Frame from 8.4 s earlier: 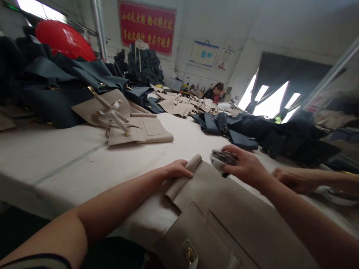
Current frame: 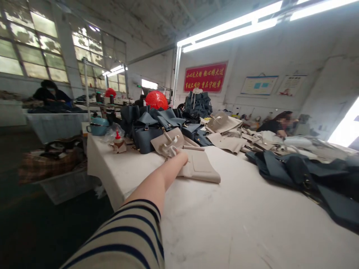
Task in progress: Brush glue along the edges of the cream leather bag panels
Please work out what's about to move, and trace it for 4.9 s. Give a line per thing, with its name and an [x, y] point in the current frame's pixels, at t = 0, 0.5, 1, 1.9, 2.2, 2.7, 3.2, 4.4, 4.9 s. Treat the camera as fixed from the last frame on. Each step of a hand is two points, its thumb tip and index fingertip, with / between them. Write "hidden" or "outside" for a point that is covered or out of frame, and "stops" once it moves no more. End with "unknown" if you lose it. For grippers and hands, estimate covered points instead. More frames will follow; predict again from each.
cream leather bag with pocket: hidden [209, 162] [310, 221] outside outside outside hidden hidden hidden

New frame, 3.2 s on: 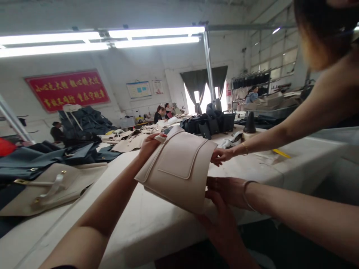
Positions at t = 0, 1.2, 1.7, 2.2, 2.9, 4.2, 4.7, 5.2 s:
cream leather bag with pocket: [177, 168] [178, 196] [175, 206] [185, 178] [181, 187] [190, 179] [204, 173] [198, 170]
left hand: [165, 139]/[164, 137] [166, 179]/[183, 170] [163, 195]/[180, 182] [171, 161]/[181, 152] [171, 168]/[179, 163] [176, 159]/[186, 153] [186, 154]/[196, 150] [184, 149]/[194, 145]
right hand: [199, 210]/[199, 196] [181, 233]/[163, 222] [183, 239]/[167, 228] [181, 217]/[167, 215] [192, 217]/[183, 223] [183, 219]/[169, 208] unknown

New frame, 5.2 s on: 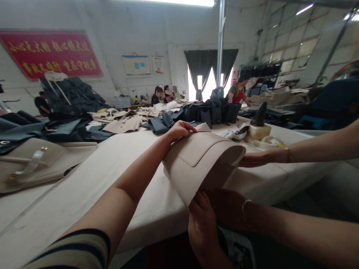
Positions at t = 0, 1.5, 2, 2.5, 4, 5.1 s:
cream leather bag with pocket: [201, 163] [198, 176] [197, 171] [198, 173] [198, 174] [201, 170]
yellow-handled glue brush: [280, 145] [280, 145] [278, 143] [288, 143] hidden hidden
left hand: [186, 136]/[197, 133] [186, 153]/[194, 150] [186, 154]/[194, 150] [186, 155]/[195, 151] [187, 155]/[195, 152] [183, 148]/[194, 143]

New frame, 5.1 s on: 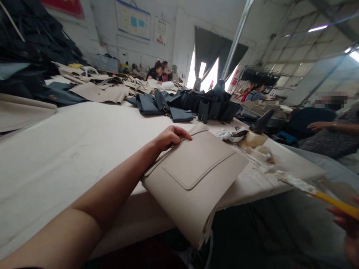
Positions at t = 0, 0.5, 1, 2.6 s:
cream leather bag with pocket: [194, 176] [201, 173] [204, 187] [204, 186]
yellow-handled glue brush: hidden hidden [312, 223] [287, 200]
left hand: [177, 142]/[191, 139] [183, 137]/[198, 135] [191, 151]/[205, 150] [192, 150]/[206, 149]

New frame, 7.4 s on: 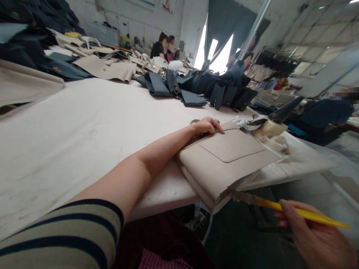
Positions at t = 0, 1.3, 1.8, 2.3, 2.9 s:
cream leather bag with pocket: [222, 161] [223, 162] [251, 146] [254, 156] [253, 160]
yellow-handled glue brush: [283, 208] [275, 222] hidden hidden [310, 181]
left hand: [211, 134]/[223, 134] [211, 134]/[223, 134] [242, 107]/[259, 106] [222, 133]/[248, 128] [223, 137]/[245, 134]
right hand: [281, 200]/[280, 206] [278, 215]/[272, 215] unknown

